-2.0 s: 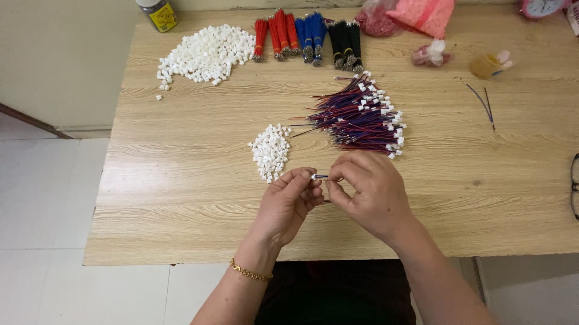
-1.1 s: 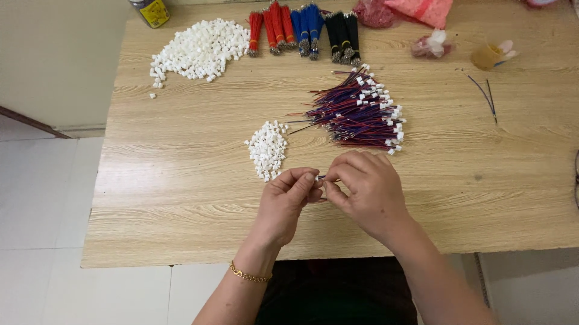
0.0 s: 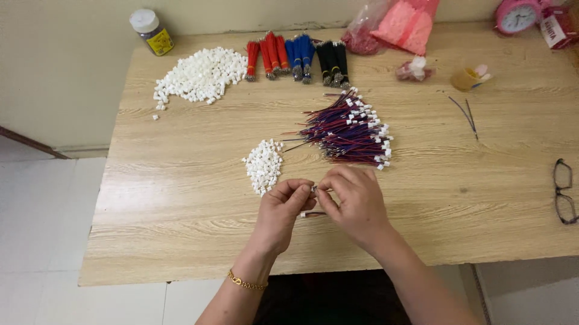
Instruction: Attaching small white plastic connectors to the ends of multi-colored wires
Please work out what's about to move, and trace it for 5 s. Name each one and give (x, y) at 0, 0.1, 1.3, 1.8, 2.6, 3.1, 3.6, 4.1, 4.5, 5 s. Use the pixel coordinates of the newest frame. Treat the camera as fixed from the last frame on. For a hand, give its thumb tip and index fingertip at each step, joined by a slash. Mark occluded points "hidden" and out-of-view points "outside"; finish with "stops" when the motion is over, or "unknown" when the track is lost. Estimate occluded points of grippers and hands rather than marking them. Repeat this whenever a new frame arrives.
three-color wire harness with white plugs: (316, 189) (314, 191) (327, 201) stops
red and blue wire harness with white plug: hidden hidden (375, 129) (339, 176) (327, 185) (338, 184) (324, 192) (314, 193) (321, 195) (323, 195)
left hand: (307, 187)/(310, 183) (305, 188)/(308, 184) (308, 191)/(306, 172) (341, 189)/(341, 170) (329, 199)/(326, 168) (311, 190)/(318, 191) (309, 198)/(314, 198) (307, 194)/(311, 196) (307, 193)/(311, 194) (305, 190)/(309, 190)
right hand: (317, 190)/(321, 191) (318, 193)/(320, 193) (382, 133)/(383, 124) (343, 181)/(346, 162) (347, 190)/(346, 164) (363, 187)/(364, 161) (336, 186)/(331, 179) (318, 196)/(316, 196) (326, 186)/(322, 186) (327, 180)/(323, 181)

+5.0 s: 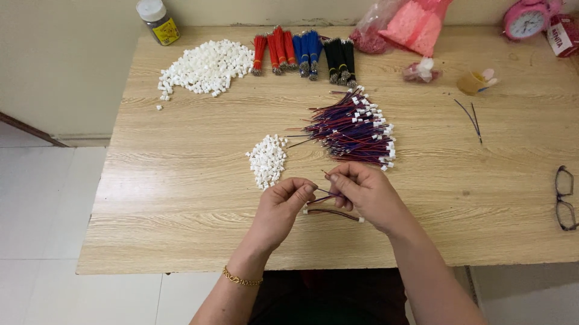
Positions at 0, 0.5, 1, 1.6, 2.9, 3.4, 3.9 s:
red and blue wire harness with white plug: (327, 190) (322, 177) (328, 173) (341, 173) (349, 176) (328, 171) (309, 188)
single black wire: (476, 121) (476, 121) (476, 121) (476, 121) (477, 117) (480, 79) (307, 186)
left hand: (310, 186)/(314, 186) (283, 174)/(287, 173) (279, 172)/(277, 161) (335, 180)/(337, 162) (322, 168)/(320, 167) (302, 173)/(297, 164) (294, 189)/(299, 179)
right hand: (333, 176)/(329, 177) (358, 177)/(349, 170) (365, 170)/(356, 166) (350, 169)/(345, 162) (474, 105)/(475, 116) (497, 79)/(497, 81) (318, 187)/(313, 182)

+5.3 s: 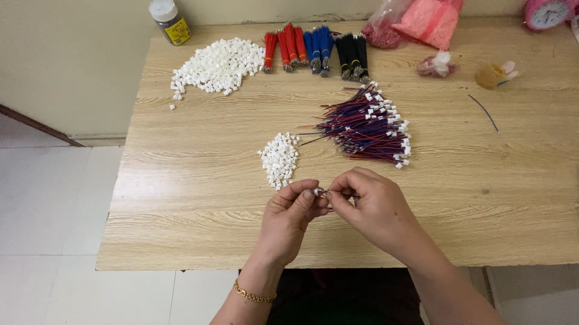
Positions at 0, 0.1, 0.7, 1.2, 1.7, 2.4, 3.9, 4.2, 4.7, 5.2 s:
red and blue wire harness with white plug: (323, 192) (324, 192) (324, 193) (327, 192) (326, 192) (329, 196) (336, 194) stops
left hand: (310, 192)/(317, 183) (310, 192)/(317, 183) (311, 192)/(318, 185) (319, 194)/(323, 186) (324, 193)/(327, 187) (332, 193)/(324, 171) (333, 197)/(333, 199) (328, 197)/(329, 200) (327, 191)/(329, 190) (328, 190)/(328, 188)

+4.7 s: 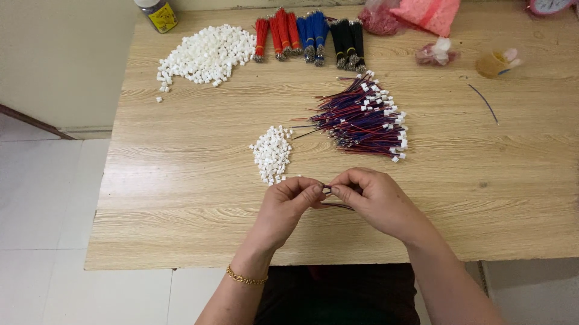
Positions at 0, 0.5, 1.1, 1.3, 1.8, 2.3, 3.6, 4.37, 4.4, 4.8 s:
small white plastic connector: (299, 176) (299, 176) (299, 176) (299, 176) (299, 174) (317, 186) (323, 192) stops
left hand: (320, 186)/(322, 185) (321, 185)/(321, 184) (269, 183)/(270, 175) (285, 186)/(283, 176) (298, 177)/(296, 175) (313, 183)/(316, 174) (321, 193)/(322, 185) stops

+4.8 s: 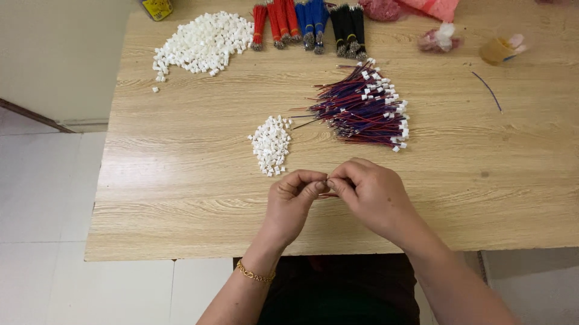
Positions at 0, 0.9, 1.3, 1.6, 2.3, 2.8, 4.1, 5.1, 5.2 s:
small white plastic connector: (325, 182) (318, 176) (318, 177) (320, 176) (312, 182) (310, 183) hidden hidden hidden
red, blue and black wire harness with white plug: hidden hidden hidden hidden hidden (380, 116) (340, 169) stops
left hand: (323, 182)/(326, 175) (314, 175)/(317, 170) (314, 176)/(317, 170) (316, 176)/(319, 171) (310, 183)/(312, 177) (307, 183)/(310, 174) (326, 176)/(335, 169) (338, 177)/(345, 171) (334, 177)/(343, 171)
right hand: (334, 180)/(334, 183) (328, 179)/(335, 180) (331, 179)/(336, 181) (332, 177)/(336, 180) (364, 152)/(355, 141) (388, 118)/(390, 108) (351, 178)/(347, 150) (340, 167)/(335, 162) (338, 166)/(335, 163)

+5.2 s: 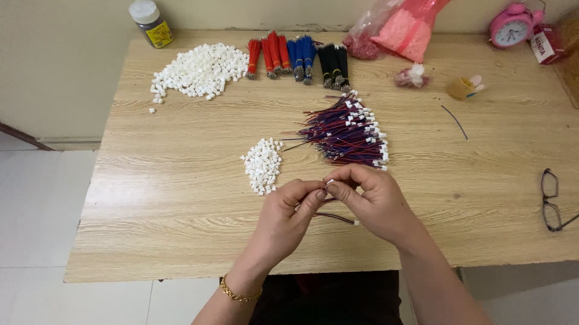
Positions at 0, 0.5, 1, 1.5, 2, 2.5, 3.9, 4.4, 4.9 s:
red, blue and black wire harness with white plug: (325, 186) (327, 183) (333, 184) (319, 198) (316, 189) (317, 189) (315, 191) (315, 189) (314, 194)
left hand: (323, 193)/(332, 188) (302, 194)/(307, 193) (300, 198)/(304, 199) (315, 200)/(318, 201) (322, 195)/(319, 190) (316, 190)/(315, 188) (305, 189)/(308, 186) (303, 188)/(307, 186) (303, 192)/(309, 191)
right hand: (327, 183)/(324, 180) (351, 172)/(349, 172) (365, 169)/(363, 170) (324, 198)/(322, 200) (324, 196)/(322, 197) (322, 192)/(320, 195) (326, 196)/(324, 196) (324, 194)/(320, 183) (320, 193)/(320, 194)

